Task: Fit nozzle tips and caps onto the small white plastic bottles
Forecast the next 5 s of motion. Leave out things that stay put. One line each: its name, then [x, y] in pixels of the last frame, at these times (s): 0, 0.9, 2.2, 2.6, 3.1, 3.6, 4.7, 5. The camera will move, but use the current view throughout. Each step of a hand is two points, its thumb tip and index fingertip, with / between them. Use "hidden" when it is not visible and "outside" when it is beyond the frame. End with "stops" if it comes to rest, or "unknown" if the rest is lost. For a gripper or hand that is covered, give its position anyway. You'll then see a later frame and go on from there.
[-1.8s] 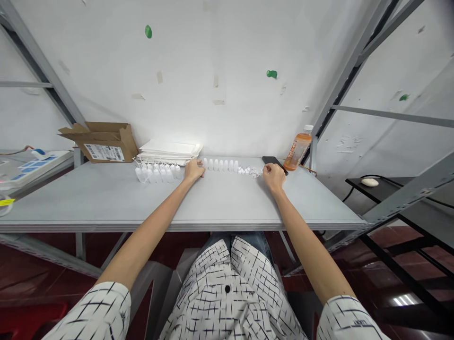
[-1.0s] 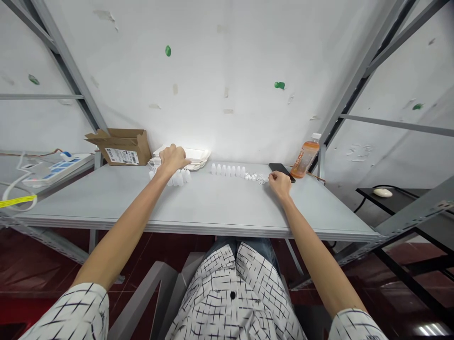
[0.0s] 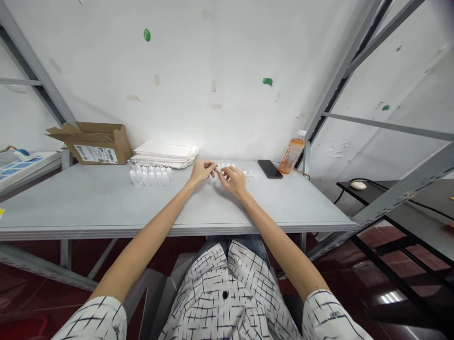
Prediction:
small white plastic bottle: [212, 170] [217, 174] [218, 175] [218, 173] [218, 175] [218, 175] [220, 175] [215, 174]
small white bottle cap: [217, 170] [223, 173] [224, 173] [225, 172] [225, 172] [225, 173] [231, 171] [248, 167]
left hand: [219, 164]/[219, 169] [222, 168]/[221, 172] [222, 168]/[218, 177] [226, 171]/[220, 173] [226, 173]/[221, 175] [226, 171]/[220, 178] stops
right hand: [219, 172]/[220, 174] [223, 173]/[225, 174] [222, 169]/[228, 177] [224, 168]/[228, 175] [223, 168]/[228, 177] [224, 168]/[228, 178] [227, 166]/[230, 173] [248, 166]/[247, 166]

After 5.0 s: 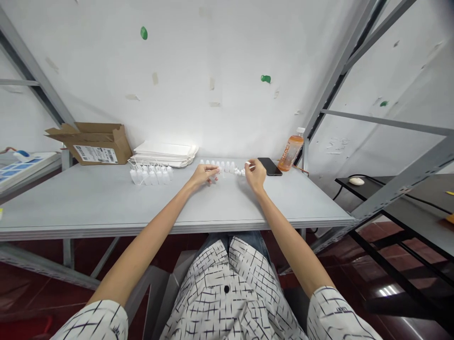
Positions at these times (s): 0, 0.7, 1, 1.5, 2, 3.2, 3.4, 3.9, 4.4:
small white plastic bottle: [215, 172] [214, 171] [215, 172] [216, 173] [219, 176] [224, 177] [224, 177] [222, 175] [219, 172]
small white bottle cap: [248, 164] [241, 173] [243, 172] hidden hidden hidden hidden hidden hidden
translucent nozzle tip: hidden hidden hidden hidden [224, 175] [230, 177] [230, 176] [240, 173] [258, 167]
left hand: [222, 170]/[220, 171] [221, 170]/[219, 171] [221, 170]/[219, 171] [224, 172]/[221, 173] [227, 175]/[226, 177] [233, 178]/[230, 179] [234, 177]/[231, 179] [229, 176]/[226, 175] [225, 173]/[222, 171]
right hand: [247, 164]/[246, 163] [243, 177]/[241, 173] [248, 176]/[244, 172] [246, 170]/[244, 169] [226, 176]/[230, 180] [234, 174]/[234, 177] [235, 174]/[235, 176] [242, 171]/[240, 175] [259, 166]/[257, 169]

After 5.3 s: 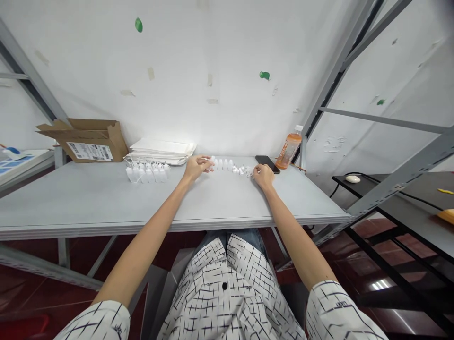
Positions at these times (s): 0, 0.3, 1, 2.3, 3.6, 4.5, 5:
small white plastic bottle: [210, 162] [194, 156] [192, 163] stops
left hand: [214, 162]/[211, 159] [196, 157]/[194, 154] [194, 166]/[193, 160] [170, 157]/[168, 160] [182, 168]/[187, 166] [227, 179]/[228, 176] [226, 177]/[228, 173]
right hand: [256, 170]/[254, 170] [257, 169]/[254, 170] [257, 170]/[254, 170] [256, 170]/[254, 171] [256, 171]/[253, 171] [237, 170]/[231, 169] [229, 169]/[234, 180]

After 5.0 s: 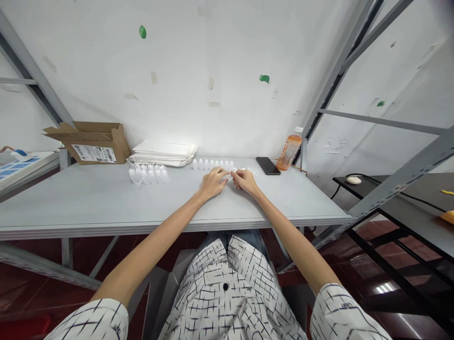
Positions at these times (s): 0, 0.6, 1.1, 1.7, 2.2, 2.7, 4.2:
small white plastic bottle: [228, 176] [226, 179] [226, 179] [226, 177] [226, 177] [226, 177] [212, 165]
small white bottle cap: [233, 173] [231, 177] [231, 177] [230, 176] [231, 175] [231, 175] [249, 167]
left hand: [227, 179]/[229, 174] [225, 180]/[227, 178] [226, 180]/[227, 179] [227, 178]/[230, 178] [226, 176]/[229, 177] [226, 178]/[229, 177] [213, 164]/[217, 159]
right hand: [230, 171]/[235, 181] [227, 175]/[233, 182] [228, 177]/[231, 180] [229, 177]/[230, 176] [229, 173]/[230, 176] [228, 175]/[230, 177] [248, 164]/[245, 165]

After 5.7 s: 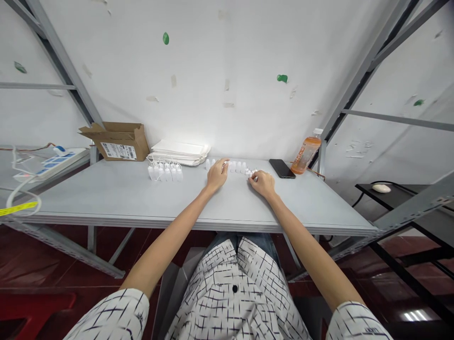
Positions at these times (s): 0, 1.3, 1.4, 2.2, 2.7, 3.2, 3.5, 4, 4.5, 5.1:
small white plastic bottle: [225, 165] [235, 177] [236, 177] [238, 177] [235, 176] [235, 178] [236, 177] [233, 175] stops
translucent nozzle tip: hidden hidden hidden [244, 175] [240, 176] [241, 178] [242, 177] [260, 172] [272, 172] [266, 173]
left hand: [226, 164]/[230, 161] [237, 177]/[240, 177] [237, 177]/[241, 177] [241, 178]/[244, 180] [239, 180]/[239, 174] [240, 181]/[242, 176] [240, 179]/[240, 177] [238, 176]/[237, 177] stops
right hand: [251, 178]/[251, 181] [246, 177]/[243, 179] [247, 177]/[244, 178] [252, 178]/[250, 179] [243, 178]/[242, 171] [243, 182]/[240, 180] [244, 181]/[242, 181] [260, 169]/[256, 169] [274, 171]/[270, 172] [268, 173]/[266, 170]

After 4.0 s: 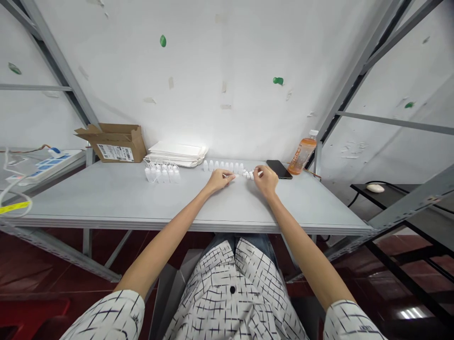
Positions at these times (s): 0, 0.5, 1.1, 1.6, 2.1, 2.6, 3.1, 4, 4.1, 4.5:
small white plastic bottle: [231, 176] [232, 177] [230, 176] [203, 156] [198, 162] [199, 164] [199, 165] [201, 165] [202, 164] hidden
translucent nozzle tip: [258, 173] [270, 173] [263, 174] hidden hidden hidden hidden hidden hidden hidden
left hand: [235, 176]/[235, 178] [237, 178]/[236, 179] [235, 176]/[235, 178] [205, 154]/[203, 150] [198, 159]/[196, 152] [200, 165]/[200, 161] [202, 167]/[202, 162] [202, 171]/[203, 159] [202, 170]/[203, 159] [204, 160]/[208, 152]
right hand: [257, 170]/[254, 170] [271, 172]/[268, 172] [266, 174]/[264, 171] [269, 172]/[265, 174] stops

